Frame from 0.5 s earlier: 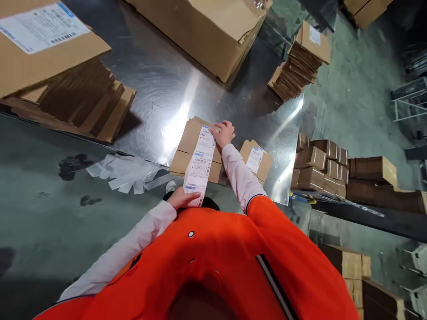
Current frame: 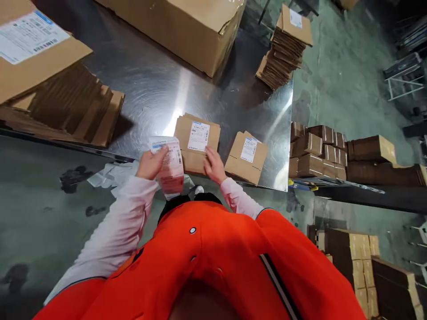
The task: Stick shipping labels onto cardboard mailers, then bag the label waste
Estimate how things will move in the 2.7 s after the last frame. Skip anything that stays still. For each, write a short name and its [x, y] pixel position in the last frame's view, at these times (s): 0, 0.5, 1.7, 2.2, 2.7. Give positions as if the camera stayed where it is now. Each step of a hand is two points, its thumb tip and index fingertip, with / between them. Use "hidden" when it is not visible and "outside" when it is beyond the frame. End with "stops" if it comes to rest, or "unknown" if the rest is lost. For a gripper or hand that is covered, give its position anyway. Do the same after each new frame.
strip of white shipping labels: [170, 164] [178, 137] [192, 159] [175, 179] [179, 144]
small flat cardboard mailer: [197, 145] [233, 146] [252, 154] stops
left hand: [168, 148]/[167, 152] [185, 138]/[181, 134] [197, 168]/[195, 165] [176, 193]/[172, 194] [177, 136]/[178, 137]
right hand: [200, 160]/[200, 150] [251, 158]/[252, 152] unknown

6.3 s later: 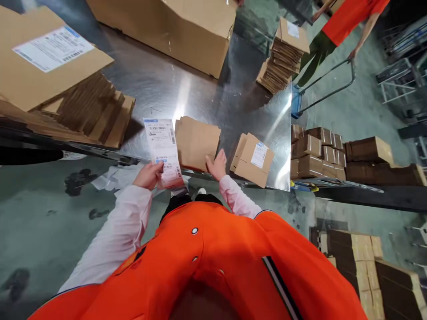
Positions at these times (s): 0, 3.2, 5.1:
strip of white shipping labels: [163, 153] [201, 154] [184, 144]
left hand: [168, 162]/[166, 162] [196, 161]/[192, 163] [179, 136]/[180, 136]

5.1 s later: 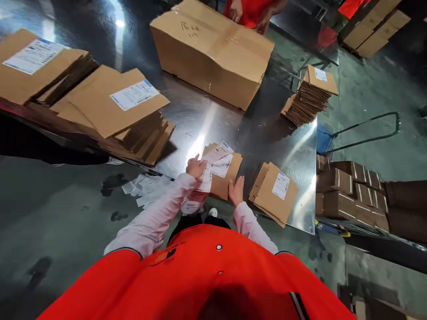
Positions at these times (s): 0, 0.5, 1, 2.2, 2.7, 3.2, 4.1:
strip of white shipping labels: [208, 169] [211, 169] [216, 170] [213, 184] [216, 180] [213, 182] [218, 185]
small flat cardboard mailer: [222, 172] [228, 174] [285, 193] [277, 190] stops
right hand: [231, 182]/[236, 177] [220, 179]/[229, 172] [287, 191]/[294, 189] [216, 175]/[216, 173] [219, 176]/[219, 169] [225, 178]/[223, 180] [229, 158]/[231, 158]

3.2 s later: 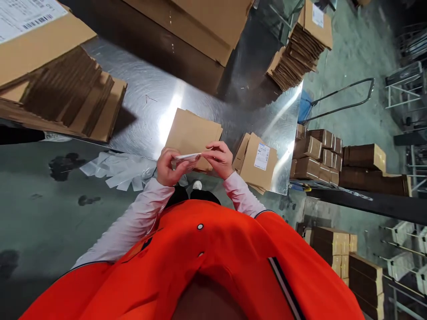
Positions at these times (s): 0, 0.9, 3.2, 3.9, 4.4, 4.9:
strip of white shipping labels: [188, 158] [196, 160] [185, 171] [195, 155] [172, 174] [174, 117]
small flat cardboard mailer: hidden hidden [193, 140] [193, 140] [193, 140] [205, 135]
left hand: [187, 162]/[179, 161] [195, 178]/[194, 174] [185, 162]/[179, 158] [198, 169]/[196, 165] [171, 179]/[169, 182] [176, 130]/[177, 128]
right hand: [201, 153]/[199, 155] [205, 128]/[208, 129] unknown

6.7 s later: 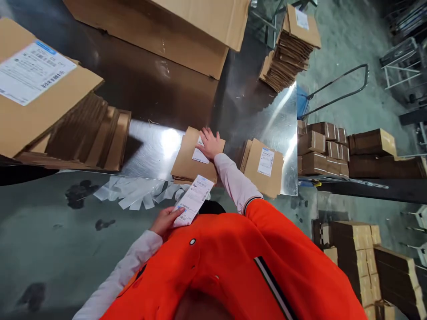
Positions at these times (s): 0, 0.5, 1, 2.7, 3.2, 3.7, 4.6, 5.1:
strip of white shipping labels: [193, 201] [179, 146] [176, 151] [178, 171] [180, 142] [205, 175] [195, 178] [200, 167]
small flat cardboard mailer: [198, 156] [202, 153] hidden [266, 167] [266, 167] hidden hidden hidden
small flat cardboard mailer: hidden hidden [201, 155] [201, 155] [208, 149] [270, 167] stops
left hand: [188, 202]/[185, 209] [177, 148]/[177, 152] [180, 166]/[175, 159] [175, 178]/[174, 182] [178, 151]/[179, 151] [204, 183]/[200, 181] [195, 167]/[194, 172] [188, 161]/[196, 168]
right hand: [201, 138]/[206, 126] [212, 168]/[214, 160] unknown

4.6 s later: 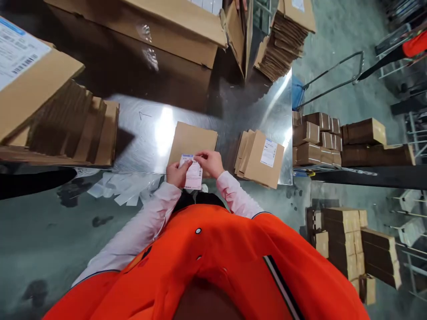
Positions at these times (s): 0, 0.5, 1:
strip of white shipping labels: [191, 172] [196, 161] hidden
left hand: [191, 161]/[189, 166] [183, 156]/[192, 163] unknown
right hand: [194, 157]/[193, 157] [200, 130]/[202, 131] [186, 141]/[190, 128]

